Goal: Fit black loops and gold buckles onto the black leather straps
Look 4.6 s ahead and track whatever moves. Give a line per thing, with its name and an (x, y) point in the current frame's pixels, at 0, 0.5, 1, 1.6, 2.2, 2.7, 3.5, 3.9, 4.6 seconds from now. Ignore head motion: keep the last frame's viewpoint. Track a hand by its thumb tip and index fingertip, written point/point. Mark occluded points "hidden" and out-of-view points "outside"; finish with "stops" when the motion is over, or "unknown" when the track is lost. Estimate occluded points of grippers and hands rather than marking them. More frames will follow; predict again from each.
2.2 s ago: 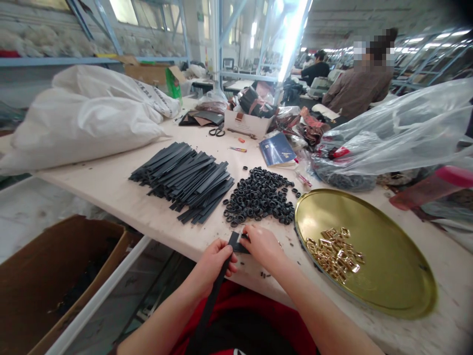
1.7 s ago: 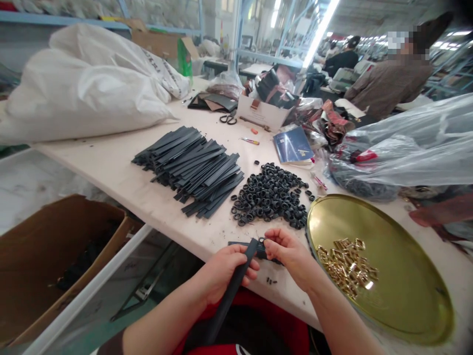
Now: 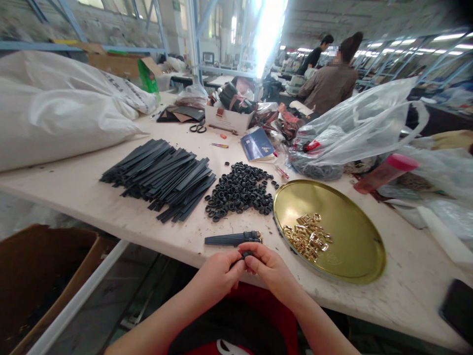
black leather strap: (242, 259) (235, 246) (237, 242) (239, 246) (237, 264) (244, 259) (244, 266) (240, 250) (240, 237)
gold buckle: hidden hidden hidden (254, 249) (243, 259) (242, 263) (242, 262) (241, 250) (241, 253)
left hand: (244, 263)/(244, 278) (242, 248)/(242, 257) (246, 242)/(244, 255) (246, 250)/(245, 256) (244, 269)/(251, 266) (247, 260)/(244, 270) (246, 269)/(242, 281) (248, 259)/(240, 257) (247, 233)/(247, 241)
right hand: (245, 258)/(240, 251) (273, 236)/(270, 235) (290, 222)/(285, 222) (249, 262)/(243, 242) (246, 260)/(244, 254) (251, 255)/(248, 260) (251, 270)/(250, 269) (246, 249)/(248, 256) (258, 223)/(258, 230)

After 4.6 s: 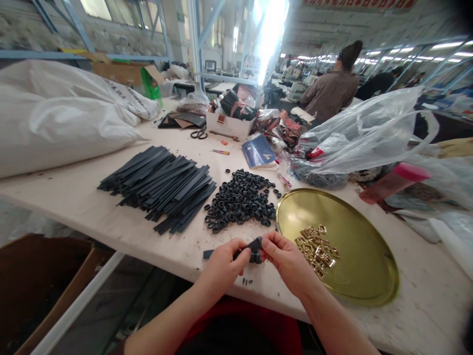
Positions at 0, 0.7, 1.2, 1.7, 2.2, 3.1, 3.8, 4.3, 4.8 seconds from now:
black leather strap: (242, 252) (239, 284) (239, 281) (243, 299) (246, 305) (219, 248) (225, 248) stops
black leather strap: hidden hidden hidden hidden hidden hidden hidden (190, 261) (241, 267)
gold buckle: (243, 270) (243, 274) (266, 268) (262, 302) (262, 307) hidden (253, 240) stops
small black loop: hidden hidden (242, 278) hidden hidden (234, 247) (241, 243) stops
small black loop: hidden hidden hidden hidden hidden hidden hidden (265, 227) (250, 259)
left hand: (250, 249)/(249, 258) (246, 280)/(242, 268) (251, 288)/(248, 280) (252, 314)/(251, 298) (251, 313)/(252, 296) (194, 198)/(190, 196) (184, 196)/(175, 195) (224, 213)/(219, 216) (250, 268)/(253, 277)
right hand: (262, 239)/(262, 246) (262, 270)/(253, 273) (254, 266)/(260, 276) (251, 302)/(249, 304) (251, 305)/(242, 295) (243, 241)/(239, 243) (270, 225)/(269, 225) (264, 230)/(265, 233) (251, 254)/(257, 265)

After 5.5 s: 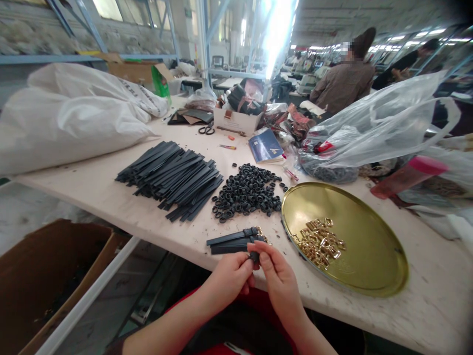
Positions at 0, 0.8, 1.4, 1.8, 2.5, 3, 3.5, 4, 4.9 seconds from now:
black leather strap: (251, 258) (250, 249) (250, 252) (251, 255) (245, 241) (254, 239) (256, 235) (248, 250) (252, 260)
gold buckle: hidden hidden hidden hidden hidden (283, 227) (262, 242) (265, 245) (250, 266)
small black loop: (255, 257) (259, 247) (254, 251) (254, 255) hidden hidden hidden hidden hidden
left hand: (255, 259)/(257, 272) (247, 253)/(252, 243) (245, 251)/(244, 265) (248, 255)/(245, 269) (248, 243)/(249, 256) (262, 240)/(261, 248) (255, 237)/(256, 251) (247, 254)/(248, 267) (254, 263)/(251, 272)
right hand: (261, 254)/(251, 246) (253, 252)/(253, 239) (260, 241)/(248, 244) (259, 246)/(249, 247) (296, 234)/(295, 238) (287, 224)/(285, 234) (264, 242)/(263, 236) (269, 246)/(268, 239) (257, 257)/(253, 261)

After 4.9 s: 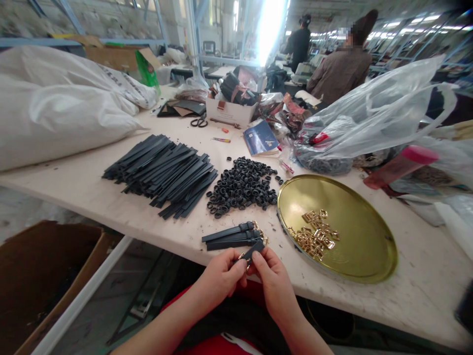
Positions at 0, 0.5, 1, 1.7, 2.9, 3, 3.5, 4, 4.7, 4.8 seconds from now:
black leather strap: (248, 256) (240, 267) (243, 242) (240, 232) (237, 251) (235, 252) (235, 264) (242, 261) (239, 271) (240, 275)
gold buckle: (246, 262) (242, 263) hidden hidden (244, 249) (239, 247) (255, 260) (257, 245) (260, 266) (264, 271)
small black loop: hidden hidden hidden hidden hidden hidden hidden (245, 258) (246, 266) (246, 267)
left hand: (249, 259)/(247, 269) (244, 269)/(240, 282) (246, 247)/(248, 243) (246, 229)/(246, 234) (242, 252)/(244, 247) (240, 252)/(239, 246) (245, 264)/(241, 263) (250, 270)/(247, 265) (244, 277)/(248, 285) (246, 283)/(249, 289)
right hand: (253, 253)/(248, 257) (247, 269)/(251, 273) (259, 223)/(256, 230) (261, 223)/(262, 227) (251, 244)/(246, 245) (261, 237)/(247, 245) (249, 262)/(251, 268) (252, 257)/(252, 247) (251, 271)/(250, 254) (251, 276)/(248, 270)

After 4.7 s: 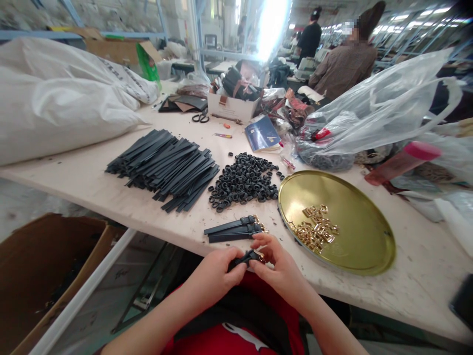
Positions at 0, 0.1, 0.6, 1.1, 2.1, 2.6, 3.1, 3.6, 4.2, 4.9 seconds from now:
black leather strap: (240, 260) (242, 265) (248, 263) (247, 261) (248, 278) (245, 269) (245, 266) (251, 273) (257, 258) (230, 226)
gold buckle: (261, 256) (265, 261) (267, 254) (261, 263) (266, 275) (263, 273) (264, 273) (266, 277) (270, 265) (262, 225)
small black loop: (248, 256) (248, 257) (249, 263) (247, 263) (249, 277) (246, 273) (246, 270) hidden hidden hidden
left hand: (245, 266)/(249, 274) (248, 272)/(250, 278) (250, 266)/(247, 267) (249, 263)/(245, 266) (250, 284)/(246, 297) (239, 276)/(236, 294) (242, 277)/(235, 292) (244, 275)/(241, 294) (253, 264)/(252, 282) (203, 182)/(202, 184)
right hand: (252, 261)/(251, 245) (252, 265)/(249, 259) (254, 251)/(254, 256) (251, 260)/(250, 261) (255, 271)/(253, 275) (251, 271)/(245, 264) (252, 268)/(246, 261) (253, 274)/(244, 262) (256, 260)/(248, 249) (257, 220)/(254, 218)

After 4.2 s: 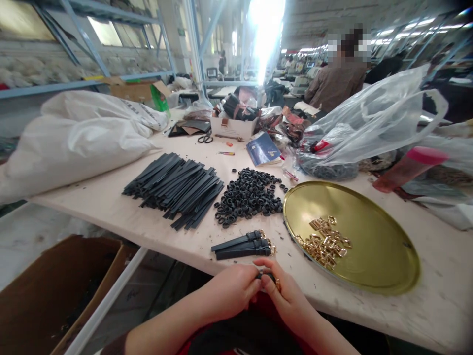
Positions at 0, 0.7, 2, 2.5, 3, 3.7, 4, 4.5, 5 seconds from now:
black leather strap: (260, 274) (235, 241) stops
black leather strap: hidden (181, 218) (238, 280) (221, 232) (232, 315) (253, 264) (255, 266) (258, 270) (250, 250)
gold buckle: (278, 282) (269, 239) stops
small black loop: hidden hidden (271, 227) (263, 263) (276, 273) (268, 250) (270, 257) (263, 267) hidden
left hand: (261, 281)/(261, 301) (210, 199)/(208, 201) (250, 260)/(257, 241) (217, 216)/(213, 207) (244, 281)/(257, 283) (254, 267)/(265, 266) (254, 269)/(260, 283) (257, 274)/(266, 279) (254, 255)/(253, 267)
right hand: (263, 277)/(255, 266) (263, 235)/(261, 233) (270, 229)/(272, 228) (261, 258)/(257, 265) (274, 270)/(278, 282) (272, 246)/(266, 258) (272, 248)/(261, 249) (268, 259)/(260, 263) (308, 224)/(308, 225)

